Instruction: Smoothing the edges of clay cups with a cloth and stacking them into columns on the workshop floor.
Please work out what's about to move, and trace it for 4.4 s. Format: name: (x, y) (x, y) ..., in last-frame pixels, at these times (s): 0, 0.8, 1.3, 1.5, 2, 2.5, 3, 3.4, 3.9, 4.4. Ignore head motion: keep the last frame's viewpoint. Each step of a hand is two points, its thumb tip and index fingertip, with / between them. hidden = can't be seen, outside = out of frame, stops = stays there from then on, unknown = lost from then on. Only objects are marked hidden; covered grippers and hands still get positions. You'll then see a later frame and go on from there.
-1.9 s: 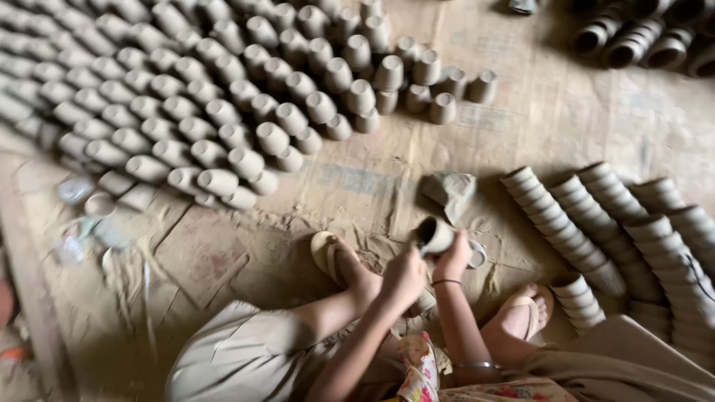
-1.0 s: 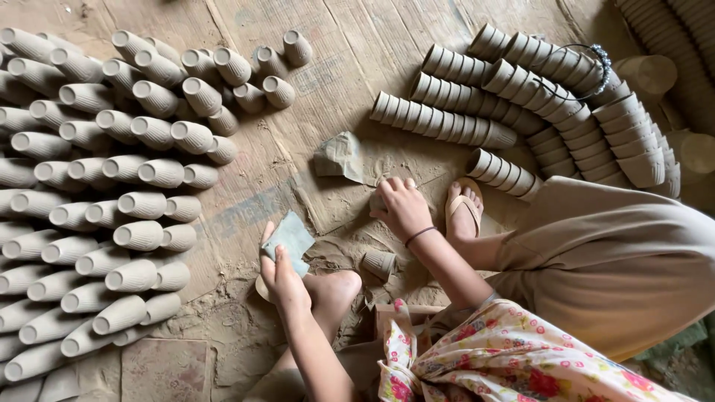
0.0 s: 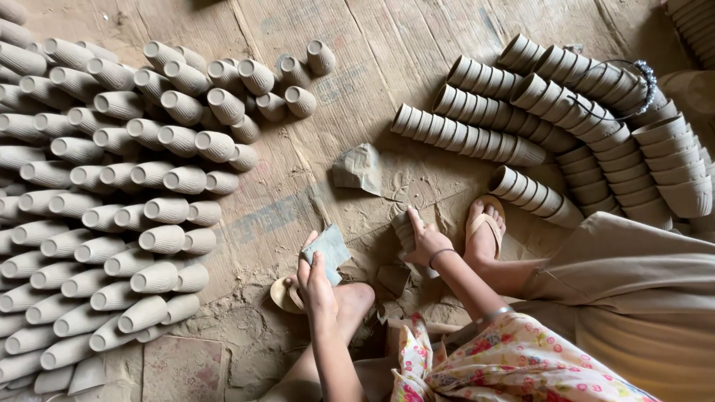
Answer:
small grey-blue sanding cloth: (327, 252) (327, 248) (322, 244) (320, 244) (290, 262) (278, 241) (306, 247) (309, 251) (294, 252) (283, 255)
ribbed clay cup: (408, 231) (453, 161) (459, 161) hidden hidden hidden hidden hidden hidden hidden
ribbed clay cup: (299, 102) (299, 102) (299, 102) (299, 102) (286, 100) (328, 182) (301, 242) (304, 241) (297, 277) (285, 276)
left hand: (317, 252)/(314, 233) (316, 247)/(315, 229) (311, 243)/(308, 226) (309, 243)/(305, 226) (283, 266)/(278, 249) (278, 246)/(261, 223) (327, 251)/(277, 232) (320, 250)/(289, 225) (305, 249)/(258, 232) (288, 255)/(254, 240)
right hand: (405, 268)/(413, 209) (453, 180)/(445, 138) (439, 170)/(438, 143) (385, 155)/(382, 121) (296, 111)/(285, 86) (348, 155)/(331, 173) (326, 197)/(310, 207) (309, 184)/(306, 194) (291, 294)/(349, 278) (266, 228)/(339, 216)

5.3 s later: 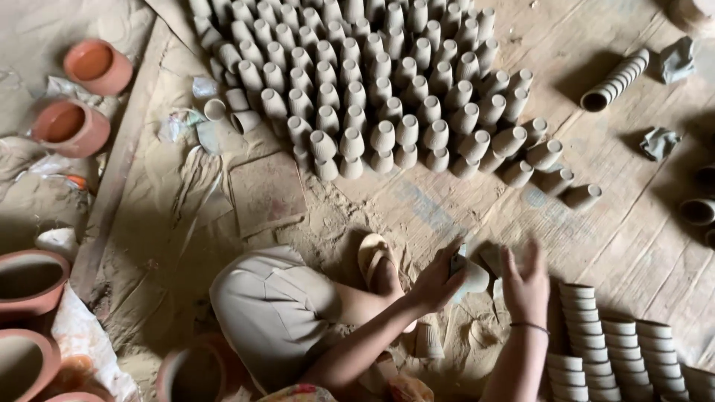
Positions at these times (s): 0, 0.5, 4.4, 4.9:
small grey-blue sanding cloth: (465, 269) (479, 299) (437, 182) (396, 162)
ribbed clay cup: (475, 278) (484, 309) (445, 197) (406, 175)
left hand: (467, 273)/(459, 241) (482, 319)/(492, 282) (452, 178)/(457, 178) (410, 156)/(421, 147)
right hand: (502, 250)/(527, 237) (490, 288)/(473, 286) (426, 338)/(426, 351) outside

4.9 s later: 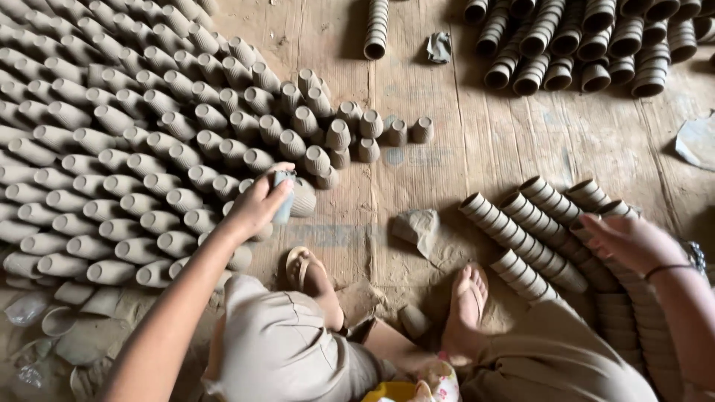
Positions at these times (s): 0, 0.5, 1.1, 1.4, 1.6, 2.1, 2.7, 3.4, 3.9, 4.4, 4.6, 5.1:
small grey-blue sanding cloth: (283, 195) (346, 173) (447, 165) (415, 155) (421, 162) (430, 169) (411, 172) (405, 170) (431, 174) (409, 181) stops
ribbed clay cup: (299, 199) (352, 181) (445, 187) (425, 163) (430, 157) (425, 165) (420, 175) stops
left hand: (289, 183)/(292, 167) (354, 174)/(354, 150) (447, 188)/(454, 161) (421, 148)/(416, 139) (414, 148)/(417, 148) (432, 182)/(435, 158) (408, 162)/(409, 159) (408, 156)/(413, 155) (434, 185)/(444, 164) (405, 159)/(410, 160) (431, 166)/(430, 152) (410, 157)/(413, 156)
right hand: (585, 216)/(595, 236) (490, 177)/(484, 181) (436, 170)/(424, 174) (433, 147)/(424, 163) (434, 139)/(428, 147) (430, 184)/(420, 199) (425, 167)/(420, 178) (424, 165)/(424, 174) (433, 196)/(422, 197) (424, 166)/(417, 172) (438, 173)/(428, 179) (425, 171)/(426, 181)

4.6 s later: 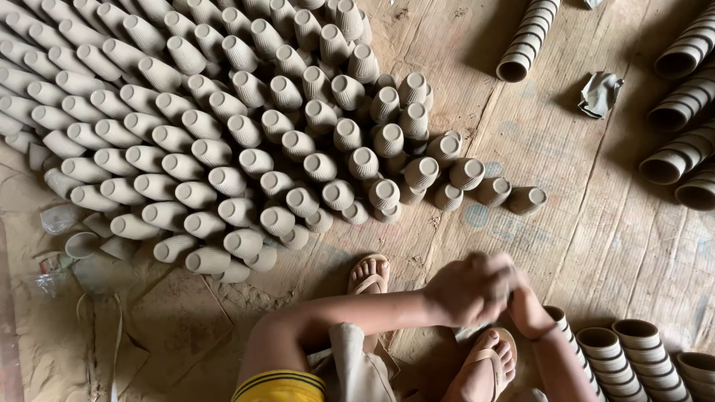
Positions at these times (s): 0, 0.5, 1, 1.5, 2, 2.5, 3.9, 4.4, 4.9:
small grey-blue sanding cloth: (465, 277) (467, 284) (494, 300) (430, 266) (424, 268) (425, 264) (417, 267) (420, 266) (432, 273)
large crumpled grey-blue cloth: (468, 331) (468, 331) (468, 331) (468, 331) (468, 331) (453, 309) (540, 118) stops
ribbed clay cup: (478, 281) (479, 286) (492, 274) (505, 264) (505, 256) (514, 254) stops
ribbed clay cup: (526, 200) (526, 200) (526, 200) (526, 200) (526, 200) (526, 200) (520, 197) (536, 198) (516, 213)
left hand: (500, 295)/(510, 274) (480, 265)/(487, 257) (476, 262)/(482, 261) (430, 249)/(435, 262) (430, 250)/(427, 262) (433, 246)/(432, 261) (424, 249)/(422, 262) (423, 252)/(429, 254) (437, 257)/(438, 265)
right hand: (507, 275)/(491, 272) (492, 270)/(486, 275) (492, 289)/(478, 284) (502, 268)/(523, 262) (490, 265)/(507, 244) (468, 307)/(463, 287) (516, 201)/(540, 179) (524, 221)/(559, 183) (511, 224)/(528, 201)

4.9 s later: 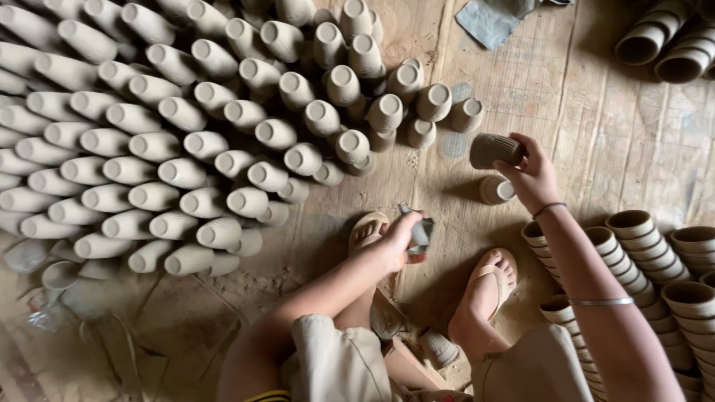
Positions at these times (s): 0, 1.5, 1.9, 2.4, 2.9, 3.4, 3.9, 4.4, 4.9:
small grey-blue sanding cloth: (419, 232) (422, 254) (418, 254) (420, 253) (423, 244) (424, 191) (446, 211) (462, 250) (441, 207)
ribbed clay cup: (496, 152) (485, 145) (570, 134) (574, 132) stops
ribbed clay cup: (466, 115) (462, 148) (591, 135) (596, 128) (604, 130) stops
ribbed clay cup: (433, 102) (433, 102) (433, 102) (433, 102) (438, 113) (499, 178) (456, 214) stops
left hand: (421, 215)/(425, 222) (425, 236)/(428, 238) (420, 238)/(424, 238) (422, 237)/(427, 236) (425, 223)/(428, 234) (424, 184)/(426, 165) (458, 233)/(463, 198) (461, 249)/(474, 217) (437, 189)/(448, 193)
right hand: (494, 164)/(509, 133) (474, 171)/(497, 126) (559, 146)/(585, 145) (558, 143)/(594, 131) (432, 129)/(441, 94) (523, 159)/(497, 164) (457, 197)/(440, 200) (465, 218)/(454, 227) (469, 201)/(468, 197)

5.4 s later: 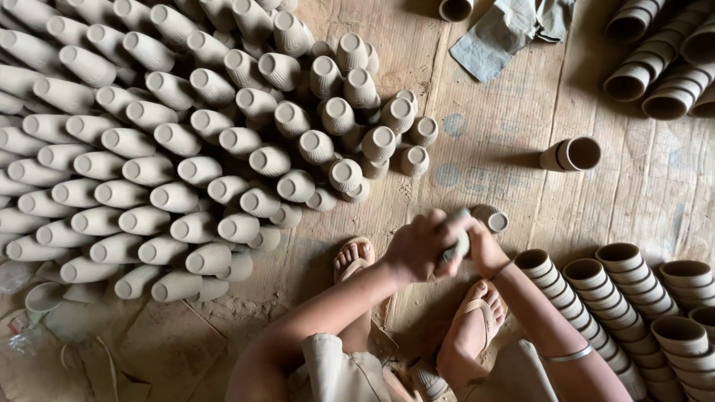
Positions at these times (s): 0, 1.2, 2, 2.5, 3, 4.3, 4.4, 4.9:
small grey-blue sanding cloth: (456, 240) (451, 249) (462, 256) (457, 241) (451, 239) (409, 142) (411, 145) (458, 206)
ribbed clay cup: (465, 239) (457, 250) (467, 257) (469, 241) (464, 241) (500, 224) (502, 223) hidden
ribbed clay cup: (379, 143) (379, 143) (379, 143) (379, 143) (379, 143) (389, 148) (393, 147) (440, 192)
left hand: (447, 236)/(439, 197) (456, 256)/(456, 217) (465, 271)/(470, 229) (453, 242)/(451, 208) (463, 248)/(461, 219) (400, 157)/(402, 119) (397, 149)/(404, 117) (442, 210)/(466, 195)
right hand: (461, 226)/(448, 230) (461, 228)/(444, 232) (467, 230)/(446, 241) (472, 245)/(462, 222) (480, 219)/(460, 229) (495, 230)/(511, 209) (500, 224)/(510, 202) (485, 192)/(458, 197)

